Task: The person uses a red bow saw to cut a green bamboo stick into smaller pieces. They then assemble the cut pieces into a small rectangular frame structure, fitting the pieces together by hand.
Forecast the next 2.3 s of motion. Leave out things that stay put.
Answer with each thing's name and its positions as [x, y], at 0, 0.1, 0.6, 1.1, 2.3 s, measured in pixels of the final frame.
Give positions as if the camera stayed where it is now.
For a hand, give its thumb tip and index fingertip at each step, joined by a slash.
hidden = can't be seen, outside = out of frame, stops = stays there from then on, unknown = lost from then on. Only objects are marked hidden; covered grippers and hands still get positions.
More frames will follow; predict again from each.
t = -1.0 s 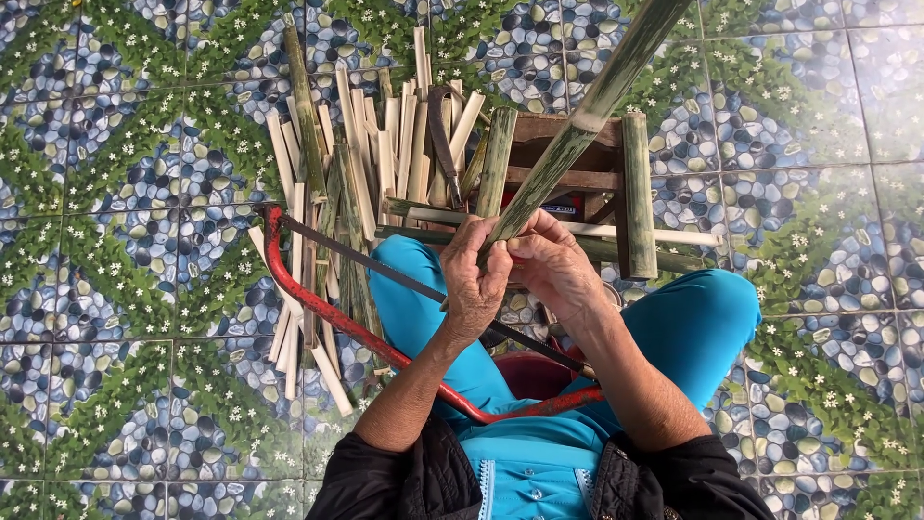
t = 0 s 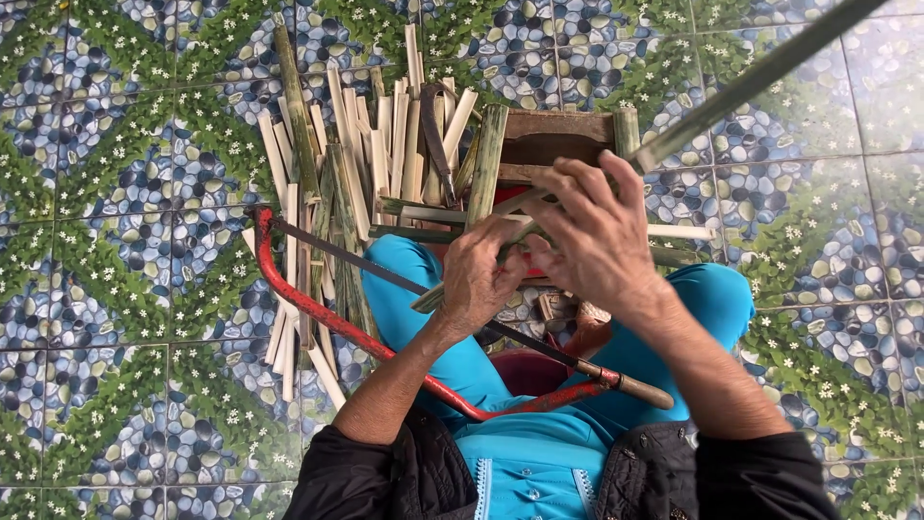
long green bamboo stick: [650, 153] [662, 169] [729, 207] [751, 152] [749, 120]
left hand: [522, 248]/[525, 226] [533, 253]/[537, 238] [561, 221]/[568, 217] [483, 150]/[492, 132] [518, 129]/[509, 80]
right hand: [532, 230]/[529, 206] [542, 242]/[547, 224] [607, 228]/[614, 224] [660, 144]/[654, 135] [657, 118]/[662, 102]

